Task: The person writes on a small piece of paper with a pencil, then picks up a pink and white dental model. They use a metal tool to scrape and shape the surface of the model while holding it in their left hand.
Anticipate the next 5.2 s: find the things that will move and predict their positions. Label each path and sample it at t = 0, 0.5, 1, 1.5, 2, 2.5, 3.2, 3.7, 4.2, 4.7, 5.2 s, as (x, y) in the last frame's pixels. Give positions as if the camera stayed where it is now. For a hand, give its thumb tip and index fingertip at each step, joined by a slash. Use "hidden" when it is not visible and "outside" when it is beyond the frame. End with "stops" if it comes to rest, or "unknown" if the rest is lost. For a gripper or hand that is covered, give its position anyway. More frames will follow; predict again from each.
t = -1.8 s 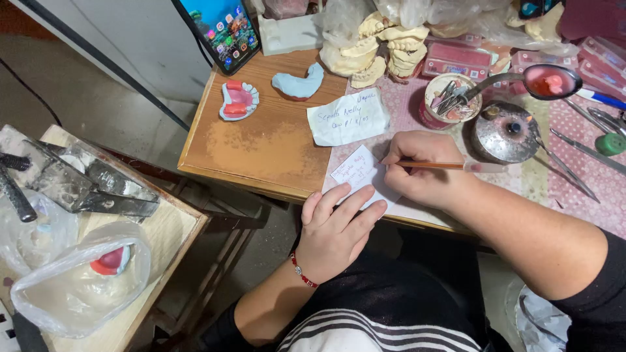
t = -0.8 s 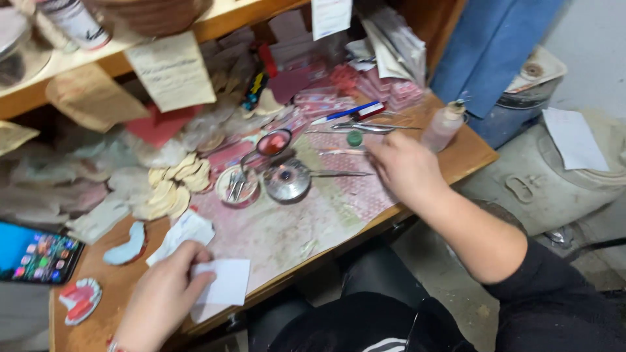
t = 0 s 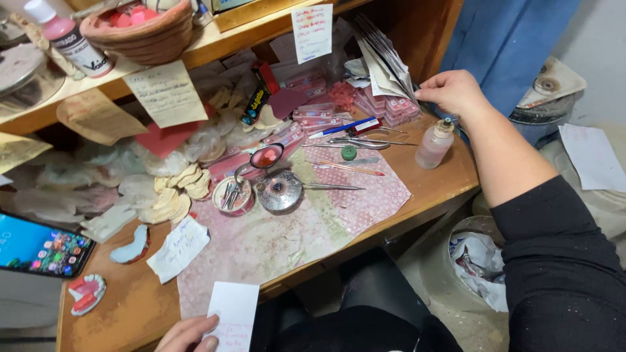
small white paper square: (233, 315) (228, 328) (242, 298) (191, 327) (214, 335) (213, 334) outside (288, 337) (270, 336) (245, 229) (227, 148)
black-handled scissors: (435, 110) (553, 126) (419, 268) (319, 312) (290, 338) (290, 338) (271, 295) (289, 282) (301, 295) (419, 232) (485, 217)
left hand: (213, 340)/(216, 320) (215, 346)/(222, 330) (236, 322)/(230, 301) (186, 348)/(179, 316) outside/(210, 312) outside/(211, 311) outside outside (257, 331)/(243, 343) (207, 150)/(212, 147) (213, 150)/(215, 143)
right hand: (414, 94)/(419, 92) (572, 170)/(579, 160) (422, 310)/(421, 252) (327, 346)/(303, 316) outside/(279, 337) outside/(281, 342) (271, 344)/(265, 313) (291, 328)/(284, 299) (289, 331)/(283, 302) (425, 275)/(427, 254) (481, 260)/(484, 256)

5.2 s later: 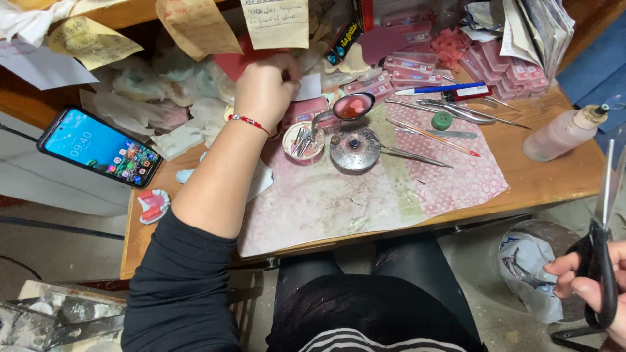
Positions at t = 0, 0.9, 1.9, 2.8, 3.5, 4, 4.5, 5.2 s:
orange pen with clear cap: (435, 137) (435, 137) (435, 137) (466, 155) (300, 186) (309, 195) stops
small white paper square: (308, 87) (296, 108) stops
black-handled scissors: (600, 235) outside hidden hidden hidden hidden hidden hidden
crumpled white note with blue writing: (261, 179) (261, 179) (240, 176) (255, 221) (246, 215) stops
left hand: (292, 87)/(296, 79) (279, 109)/(276, 100) (267, 217)/(252, 183) (240, 246)/(233, 221) (257, 232)/(256, 200) (259, 243)/(257, 204) stops
right hand: (576, 281)/(577, 276) outside (503, 158)/(500, 151) (458, 159)/(467, 158) (263, 212)/(259, 209) (273, 217)/(275, 214) (270, 213)/(274, 211) (273, 208)/(277, 208)

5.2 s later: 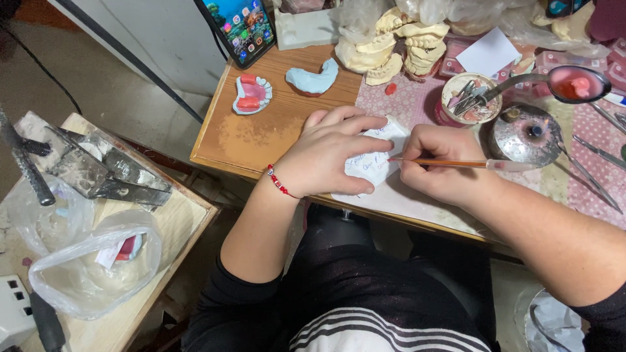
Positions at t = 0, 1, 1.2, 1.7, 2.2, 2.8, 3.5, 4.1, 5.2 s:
orange pen with clear cap: (462, 163) (460, 172) (462, 170) (464, 166) (469, 154) (471, 155) (477, 150) (475, 157) (464, 163)
right hand: (400, 162)/(408, 165) (395, 172)/(407, 174) (396, 173)/(409, 174) (401, 169)/(410, 170) (409, 159)/(415, 159) (409, 156)/(416, 157) (414, 153)/(419, 150) (408, 162)/(407, 158) (401, 164)/(404, 165)

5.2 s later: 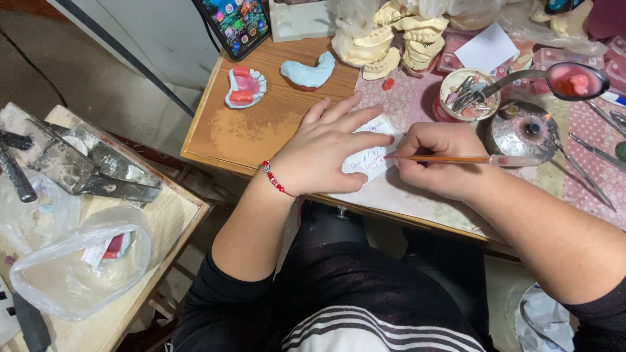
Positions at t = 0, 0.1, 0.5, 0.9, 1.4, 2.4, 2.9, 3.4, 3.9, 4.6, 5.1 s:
orange pen with clear cap: (462, 159) (463, 159) (465, 156) (465, 155) (458, 157) (459, 157) (466, 170) (457, 174) (456, 170) stops
right hand: (398, 161)/(401, 161) (398, 163)/(401, 162) (401, 158)/(404, 158) (403, 155)/(406, 157) (401, 153)/(404, 155) (406, 148)/(409, 149) (398, 174)/(406, 174) (397, 175)/(404, 175) (396, 171)/(406, 172) (399, 163)/(407, 166) (401, 161)/(411, 166)

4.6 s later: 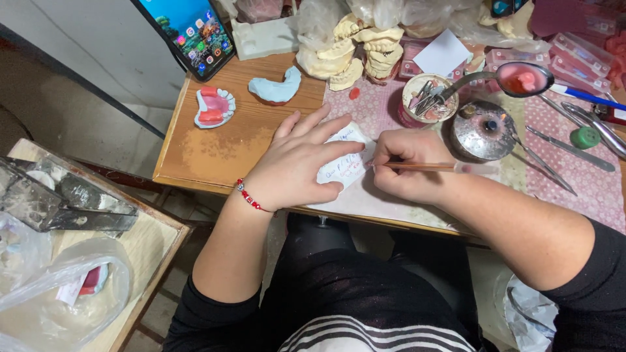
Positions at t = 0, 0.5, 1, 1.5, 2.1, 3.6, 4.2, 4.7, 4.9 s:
orange pen with clear cap: (432, 166) (432, 167) (430, 167) (482, 207) (592, 118) hidden (577, 112) stops
crumpled white note with blue writing: (343, 159) (343, 159) (343, 159) (343, 159) (341, 160) outside hidden hidden hidden
left hand: (336, 189)/(357, 150) (336, 190)/(357, 150) (337, 190)/(357, 150) (337, 191)/(340, 158) (336, 173)/(335, 163) (413, 220)/(402, 213) (390, 220)/(383, 213) (329, 119)/(320, 107) (305, 98)/(291, 71)
right hand: (372, 169)/(380, 170) (373, 166)/(383, 170) (376, 160)/(382, 166) (426, 170)/(423, 172) outside outside outside unknown

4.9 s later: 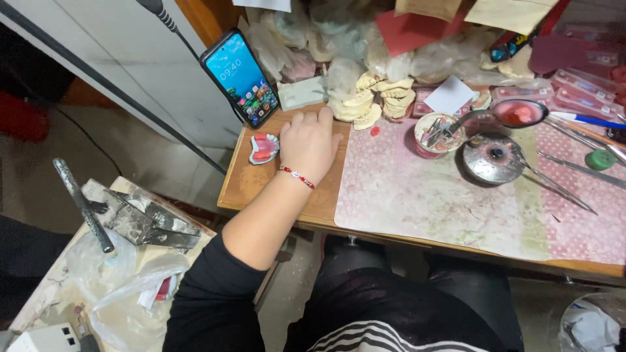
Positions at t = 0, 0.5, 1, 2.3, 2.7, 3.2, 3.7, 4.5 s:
horseshoe-shaped blue dental model with pink wax: (308, 136) (296, 152) (241, 205) (430, 202) (457, 207) (461, 211) (444, 204) (447, 163)
slim metal wax tool: (561, 190) (561, 190) (561, 190) (561, 190) (561, 190) (561, 190) (525, 175) (568, 177)
left hand: (335, 137)/(324, 118) (286, 140)/(283, 121) (259, 230)/(200, 171) (430, 223)/(418, 162) (454, 235)/(445, 165) (463, 239)/(446, 176) (447, 227)/(440, 171) (451, 180)/(445, 131)

